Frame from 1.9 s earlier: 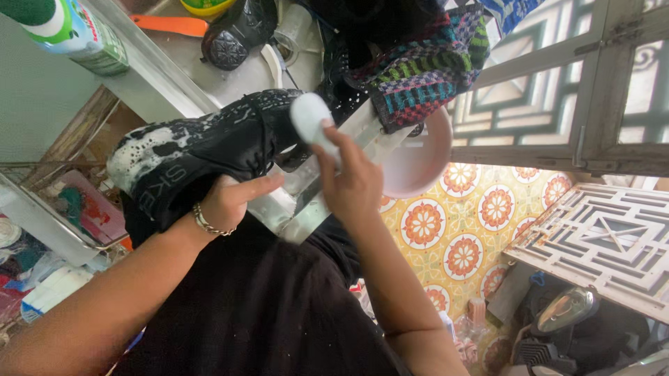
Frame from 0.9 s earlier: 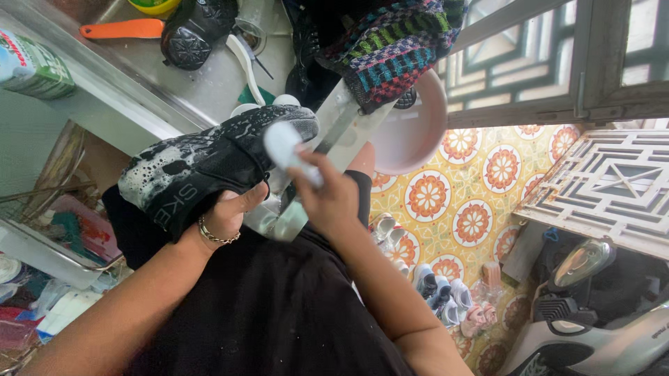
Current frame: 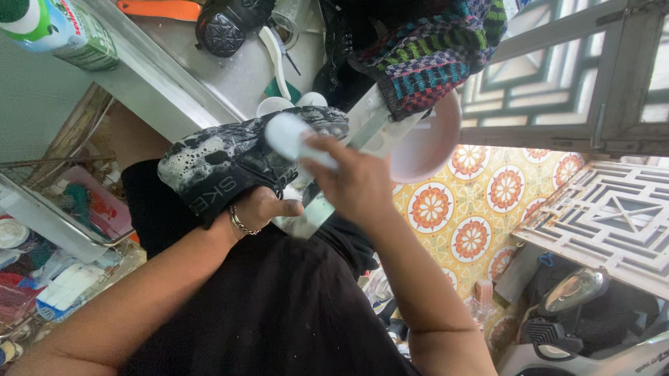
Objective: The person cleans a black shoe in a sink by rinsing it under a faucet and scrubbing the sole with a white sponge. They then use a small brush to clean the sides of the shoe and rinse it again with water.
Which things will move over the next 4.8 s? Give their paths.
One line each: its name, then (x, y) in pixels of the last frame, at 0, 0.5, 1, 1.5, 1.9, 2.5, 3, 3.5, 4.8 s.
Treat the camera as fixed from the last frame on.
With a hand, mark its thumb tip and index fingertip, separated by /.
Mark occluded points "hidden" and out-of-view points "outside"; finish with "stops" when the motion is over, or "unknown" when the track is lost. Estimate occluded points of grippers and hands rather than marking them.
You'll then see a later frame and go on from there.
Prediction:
black Skechers sneaker: (246, 157) (252, 153) (233, 163) (254, 154) (253, 140) (236, 127) (199, 112) (211, 114) (262, 125)
white oval scrub brush: (292, 139) (291, 144) (250, 139) (315, 137) (284, 163) (333, 103) (314, 106) (294, 109) (324, 116)
left hand: (296, 208)/(296, 161) (301, 213)/(296, 170) (302, 211)/(293, 171) (260, 193)/(281, 152) (184, 149)/(272, 141) (104, 135)/(211, 98) (92, 126)/(174, 89) (106, 125)/(186, 84) (176, 125)/(253, 105)
right hand: (310, 164)/(313, 140) (303, 167)/(305, 144) (284, 156)/(285, 132) (311, 168)/(318, 145) (301, 186)/(309, 164) (327, 132)/(337, 106) (273, 129)/(275, 126) (302, 152)/(300, 113) (317, 145)/(324, 126)

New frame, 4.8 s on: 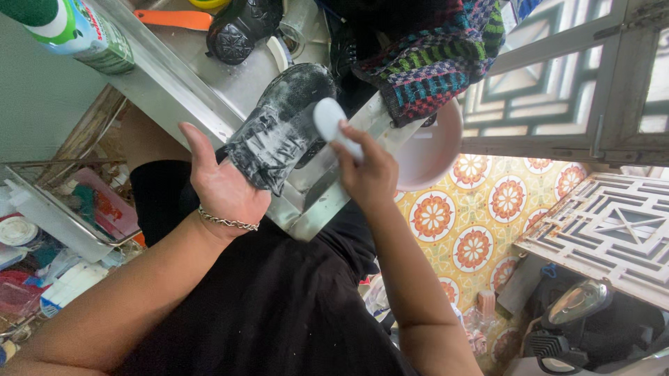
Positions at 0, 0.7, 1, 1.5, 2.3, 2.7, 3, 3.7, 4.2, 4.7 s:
black Skechers sneaker: (274, 131) (281, 137) (285, 142) (279, 143) (241, 120) (213, 120) (213, 125) (272, 143) (274, 151) (271, 153)
white oval scrub brush: (332, 122) (344, 106) (358, 96) (314, 138) (327, 99) (307, 103) (291, 106) (312, 125) (296, 147) (300, 141)
left hand: (193, 129)/(265, 111) (214, 122)/(282, 114) (215, 123)/(283, 118) (220, 123)/(285, 116) (183, 128)/(222, 111) (260, 197)/(233, 174) (254, 178)/(234, 155) (278, 190)/(281, 155) (279, 197)/(285, 164) (277, 197)/(286, 162)
right hand: (325, 151)/(333, 132) (335, 142)/(343, 125) (343, 127)/(352, 110) (331, 147)/(339, 130) (325, 125)/(331, 105) (285, 125)/(285, 126) (311, 134)/(306, 114) (311, 156)/(322, 137) (306, 164)/(316, 144) (309, 164)/(319, 145)

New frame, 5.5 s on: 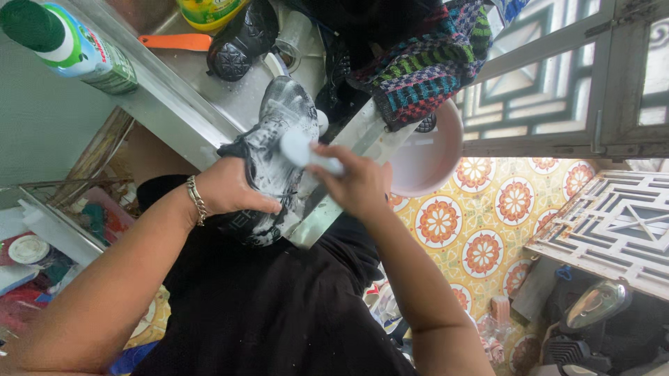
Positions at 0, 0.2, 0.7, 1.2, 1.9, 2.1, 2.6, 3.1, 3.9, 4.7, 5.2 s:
black Skechers sneaker: (269, 160) (272, 147) (266, 167) (265, 173) (272, 171) (266, 171) (262, 152) (267, 145) (263, 124) (257, 118) (298, 129)
white oval scrub brush: (300, 149) (272, 178) (326, 133) (298, 162) (332, 141) (301, 164) (301, 147) (300, 147) (269, 193) (322, 160) (342, 155)
left hand: (276, 207)/(280, 171) (274, 205)/(279, 171) (254, 222)/(259, 185) (250, 226)/(267, 188) (243, 228)/(246, 216) (244, 228)/(248, 210) (271, 207)/(262, 177) (252, 225)/(256, 180) (279, 203)/(271, 155) (302, 194)/(287, 175) (305, 178)/(302, 145)
right hand: (308, 172)/(313, 150) (298, 184)/(303, 163) (321, 159)/(328, 142) (318, 168)/(328, 151) (332, 159)/(344, 144) (319, 175)/(329, 157) (296, 174)/(303, 154) (300, 172)/(310, 153) (291, 200)/(299, 178) (318, 188)/(331, 171) (340, 175)/(358, 158)

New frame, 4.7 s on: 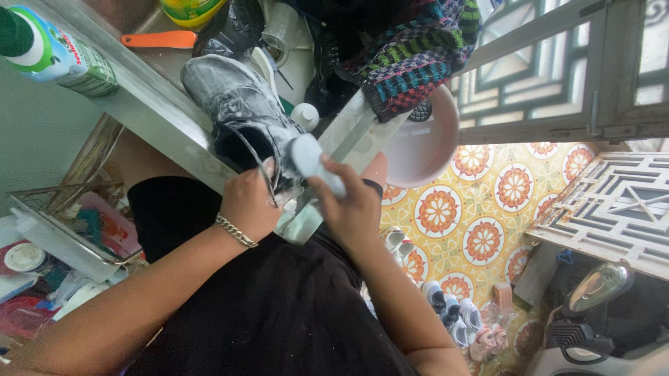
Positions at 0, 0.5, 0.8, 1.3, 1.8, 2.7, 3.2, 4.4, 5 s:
black Skechers sneaker: (243, 120) (283, 129) (278, 129) (256, 128) (219, 145) (214, 154) (239, 144) (256, 131) (264, 127)
white oval scrub brush: (309, 159) (327, 153) (313, 154) (248, 180) (268, 150) (251, 162) (236, 198) (274, 172) (289, 159)
left hand: (293, 194)/(277, 176) (294, 178)/(289, 145) (259, 146)/(267, 131) (220, 142)/(242, 131) (173, 161)/(203, 142) (175, 177)/(196, 161) (205, 161)/(233, 150) (231, 162)/(251, 147) (249, 163)/(260, 150)
right hand: (307, 187)/(319, 170) (327, 173)/(344, 155) (316, 174)/(327, 156) (279, 190)/(285, 162) (266, 174)/(270, 149) (256, 186)/(256, 157) (269, 198)/(271, 171) (288, 187)/(298, 164) (299, 180)/(311, 157)

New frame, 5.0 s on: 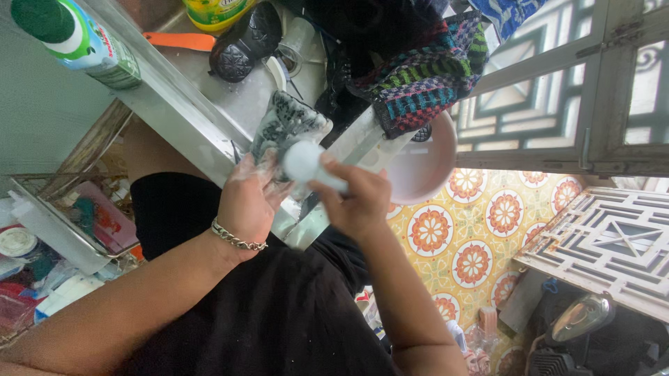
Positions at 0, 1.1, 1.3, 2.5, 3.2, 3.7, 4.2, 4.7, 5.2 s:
black Skechers sneaker: (284, 131) (286, 148) (291, 151) (230, 92) (201, 74) (253, 65) (330, 87) (347, 103) (335, 88)
white oval scrub brush: (306, 164) (308, 193) (286, 217) (310, 95) (316, 101) (321, 107) (335, 142) (354, 157) (341, 137)
left hand: (266, 165)/(277, 152) (291, 223)/(280, 173) (288, 228)/(287, 179) (202, 107)/(251, 107) (172, 75)/(215, 76) (219, 52)/(276, 64) (316, 83)/(329, 84) (333, 94)/(336, 79) (318, 71)/(316, 72)
right hand: (313, 185)/(328, 164) (317, 206)/(325, 185) (307, 219)/(315, 195) (307, 141)/(313, 109) (269, 136)/(275, 134) (341, 147)/(344, 121) (340, 158)/(346, 149) (356, 164)/(363, 154) (344, 145)/(352, 131)

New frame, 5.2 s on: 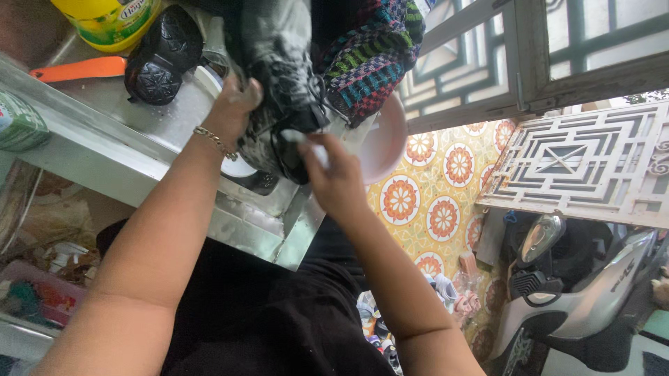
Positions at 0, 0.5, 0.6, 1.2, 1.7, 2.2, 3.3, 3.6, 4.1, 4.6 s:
black Skechers sneaker: (277, 89) (279, 89) (285, 94) (292, 97) (269, 84) (281, 104) (283, 112) (279, 110) (283, 110) (284, 117)
white oval scrub brush: (300, 141) (312, 146) (326, 136) (331, 142) (294, 143) (322, 141) (302, 161) (299, 154) (302, 160) (313, 153)
left hand: (255, 76)/(251, 76) (271, 87)/(269, 79) (286, 93)/(281, 87) (282, 94)/(268, 88) (273, 90)/(273, 83) (283, 113)/(277, 93) (284, 114)/(278, 101) (283, 110)/(275, 101) (288, 104)/(267, 101) (287, 106)/(260, 102)
right hand: (305, 148)/(310, 132) (307, 150)/(312, 143) (315, 140)/(321, 137) (313, 142)/(319, 138) (304, 152)/(309, 142) (319, 163)/(320, 148) (317, 163)/(321, 153) (309, 166)/(316, 156) (314, 170)/(316, 156) (313, 159)/(317, 149)

